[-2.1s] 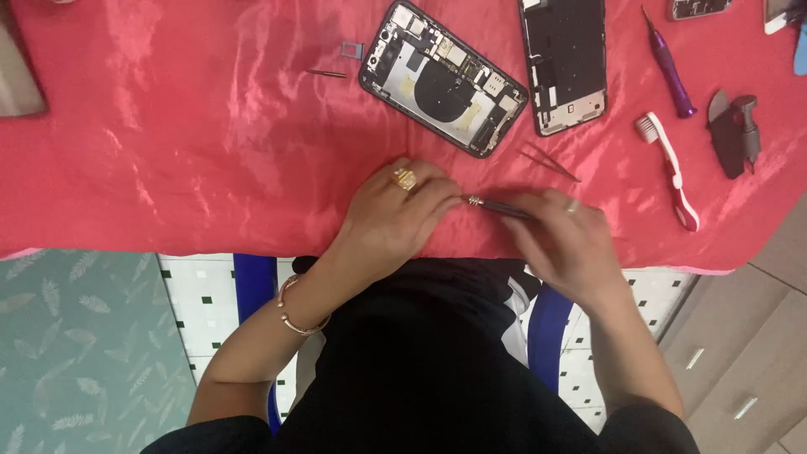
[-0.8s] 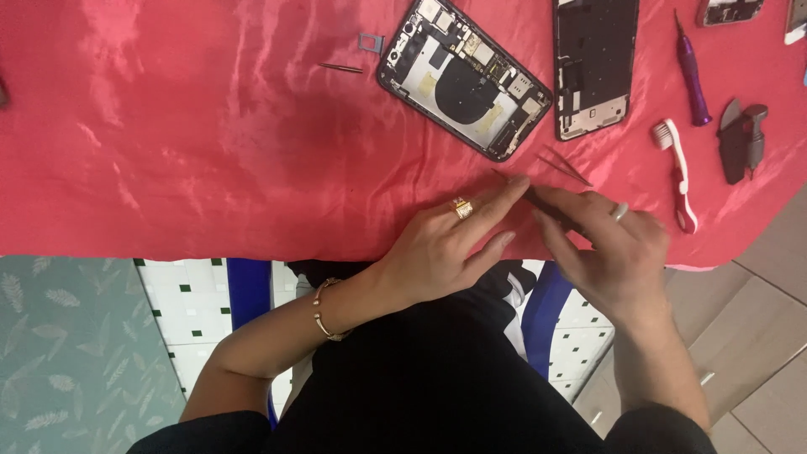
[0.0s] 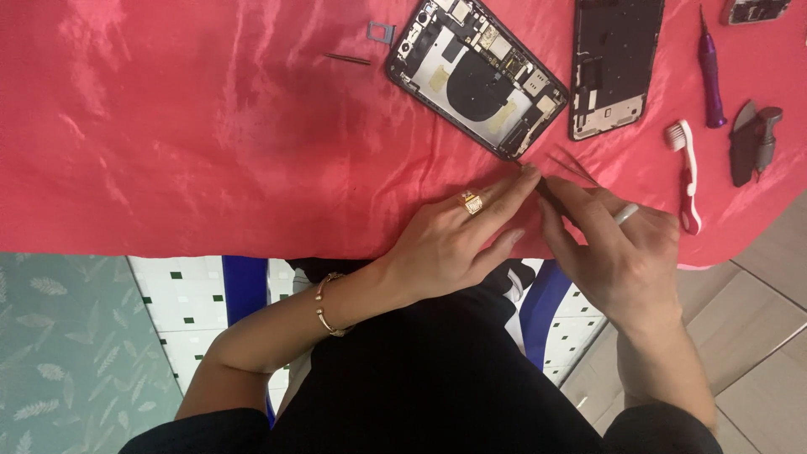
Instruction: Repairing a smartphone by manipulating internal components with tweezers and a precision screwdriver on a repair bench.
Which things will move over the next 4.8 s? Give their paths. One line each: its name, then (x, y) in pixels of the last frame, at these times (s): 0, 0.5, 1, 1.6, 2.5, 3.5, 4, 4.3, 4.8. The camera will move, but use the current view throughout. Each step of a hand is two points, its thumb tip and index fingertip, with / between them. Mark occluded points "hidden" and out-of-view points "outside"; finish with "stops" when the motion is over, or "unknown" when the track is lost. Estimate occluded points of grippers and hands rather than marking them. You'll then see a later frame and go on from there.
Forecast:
black precision screwdriver handle: (555, 202) (555, 201) (551, 200) (551, 195) (550, 197) (547, 196) (546, 191) stops
left hand: (520, 227)/(536, 175) (520, 225)/(536, 172) (519, 226)/(529, 170) (516, 227)/(529, 170) (516, 229)/(530, 172) (513, 228)/(524, 166) (515, 230)/(522, 170) (511, 231)/(520, 172) (450, 162)/(479, 148)
right hand: (545, 192)/(555, 181) (545, 192)/(549, 180) (539, 189)/(553, 179) (540, 191)/(547, 161) (540, 189)/(548, 170) (538, 187)/(547, 164) (534, 187)/(541, 156) (533, 185)/(553, 174) (541, 181)/(538, 161)

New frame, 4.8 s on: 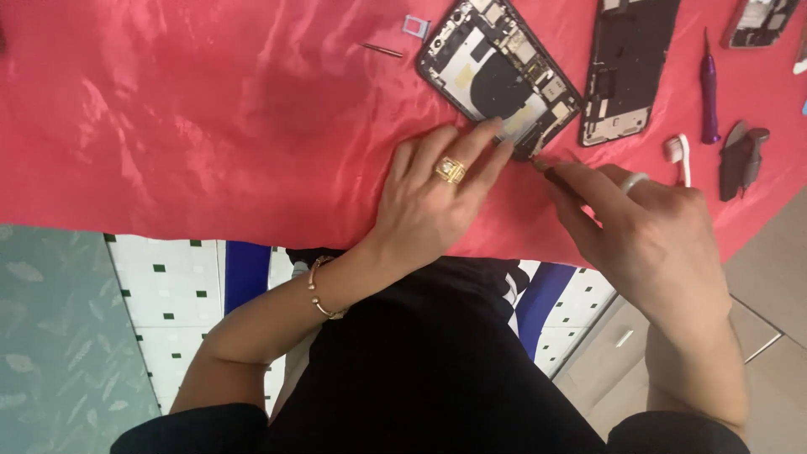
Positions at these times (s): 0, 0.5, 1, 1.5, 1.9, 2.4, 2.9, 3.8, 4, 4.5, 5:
left hand: (476, 155)/(505, 142) (482, 160)/(516, 143) (489, 160)/(521, 153) (500, 179)/(536, 170) (497, 172)/(535, 165) (498, 174)/(536, 162) (496, 176)/(533, 163) stops
right hand: (560, 179)/(559, 159) (561, 186)/(573, 179) (565, 188)/(575, 189) (564, 189)/(571, 182) (564, 190)/(564, 174) (566, 188)/(559, 170) (560, 190)/(561, 176) (558, 190)/(562, 177) (557, 187)/(569, 186) (553, 181)/(577, 192) (557, 181)/(587, 205)

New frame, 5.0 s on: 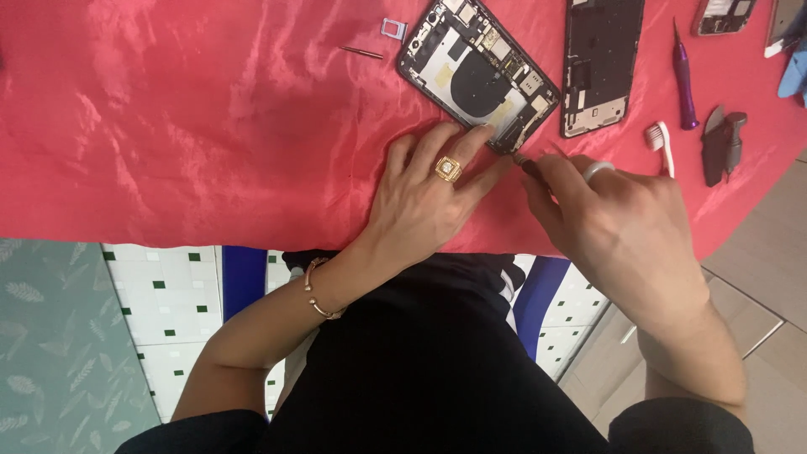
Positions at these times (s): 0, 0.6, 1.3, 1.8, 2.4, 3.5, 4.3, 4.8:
left hand: (478, 167)/(510, 154) (476, 169)/(509, 155) (477, 171)/(508, 157) (468, 178)/(508, 161) (478, 182)/(515, 163) (490, 190)/(518, 175) (465, 183)/(505, 160) (462, 168)/(494, 150)
right hand: (538, 168)/(568, 189) (532, 166)/(567, 183) (519, 169)/(557, 173) (526, 173)/(550, 171) (537, 174)/(554, 167) (527, 174)/(573, 182) (523, 169)/(556, 174) (523, 161)/(561, 181)

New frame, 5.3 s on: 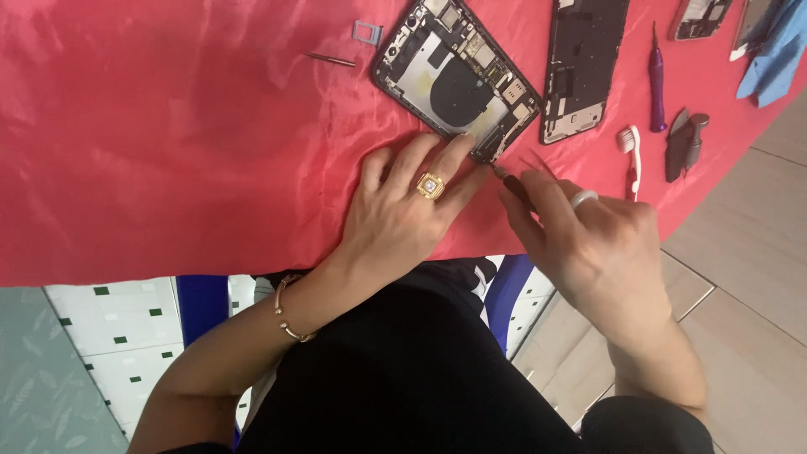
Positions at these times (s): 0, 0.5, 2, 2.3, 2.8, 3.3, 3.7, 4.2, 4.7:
black precision screwdriver handle: (521, 192) (522, 188) (514, 193) (516, 192) (518, 193) (519, 191) (569, 232) (577, 210) (556, 205)
open smartphone chassis: (456, 78) (456, 78) (456, 78) (456, 78) (456, 78) (456, 78) (456, 78) (455, 68) (487, 34)
dark screwdriver bit: (489, 163) (489, 158) (481, 164) (484, 164) (487, 164) (487, 161) (527, 192) (547, 173) (533, 175)
left hand: (455, 177)/(484, 165) (457, 173)/(486, 160) (449, 185)/(481, 163) (449, 187)/(484, 164) (449, 184)/(485, 163) (447, 185)/(485, 163) (474, 184)/(504, 173) (483, 197)/(517, 172) (442, 188)/(471, 158)
right hand: (504, 187)/(530, 182) (511, 179)/(543, 194) (509, 177)/(521, 174) (506, 182)/(530, 192) (512, 183)/(532, 190) (512, 182)/(533, 193) (547, 229)/(572, 217) (557, 205)/(570, 192) (545, 203)/(559, 192)

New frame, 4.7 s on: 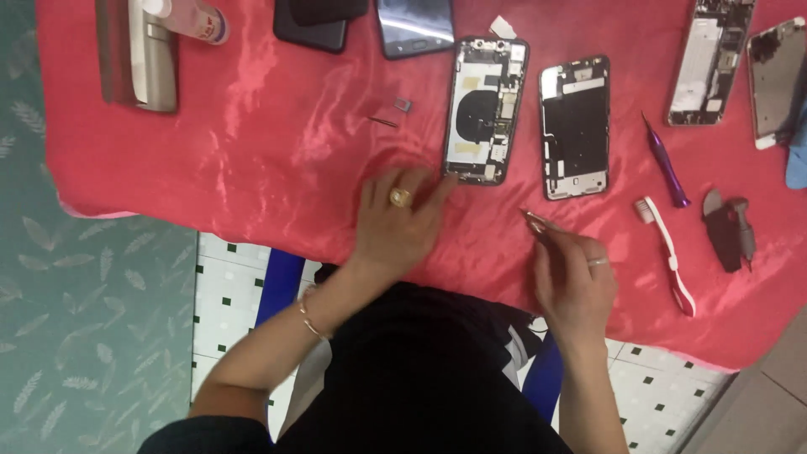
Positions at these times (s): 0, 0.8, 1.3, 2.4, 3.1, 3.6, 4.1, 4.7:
black precision screwdriver handle: (550, 245) (489, 225) (492, 220) (505, 266) (524, 252) (510, 261) (504, 257) (496, 249)
dark screwdriver bit: (525, 213) (454, 218) (454, 215) (452, 250) (455, 205) stops
left hand: (436, 202)/(454, 179) (425, 192)/(443, 170) (444, 194)/(451, 168) (467, 248)/(457, 239) (454, 197)/(450, 189) (424, 182)/(425, 178) (422, 180)/(428, 169) (400, 163)/(406, 162)
right hand: (542, 243)/(550, 232) (487, 211)/(468, 179) (486, 216)/(477, 186) (485, 266)/(475, 244) (503, 253)/(502, 231) (517, 265)/(499, 244) (506, 246)/(492, 236) (479, 248)/(480, 227)

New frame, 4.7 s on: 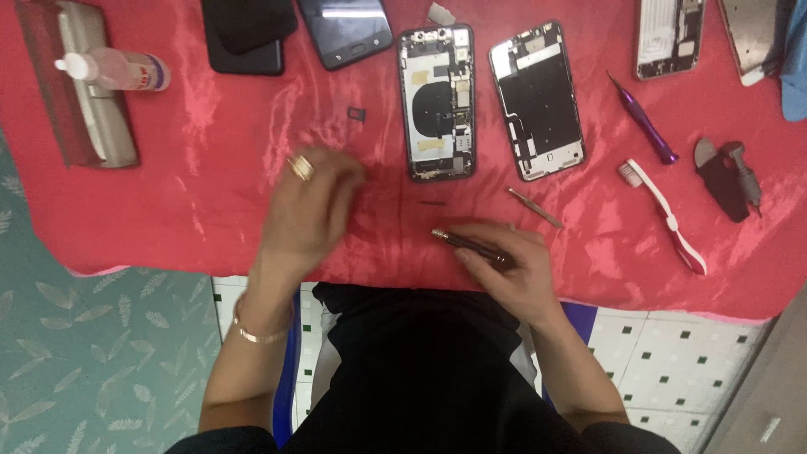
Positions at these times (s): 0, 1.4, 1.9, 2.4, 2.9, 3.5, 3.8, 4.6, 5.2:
black precision screwdriver handle: (472, 246) (474, 260) (468, 243) (465, 233) (464, 242) (480, 262) (476, 264) (469, 267) (480, 262)
shiny metal screwdriver bit: hidden (433, 250) (425, 241) (420, 235) (420, 244) (426, 262) (426, 267) hidden hidden
left hand: (357, 174)/(362, 172) (429, 251)/(439, 246) (422, 241)/(428, 234) (439, 234)/(433, 229) (440, 242)/(440, 240) (453, 264)/(455, 249) (450, 269)/(450, 254) (435, 260)/(434, 259) (442, 261)/(443, 264)
right hand: (454, 248)/(451, 226) (461, 261)/(456, 244) (448, 245)/(441, 230) (451, 240)/(450, 226) (453, 250)/(452, 239) (465, 261)/(460, 248) (468, 259)/(460, 259) (442, 268)/(442, 259) (465, 258)/(462, 252)

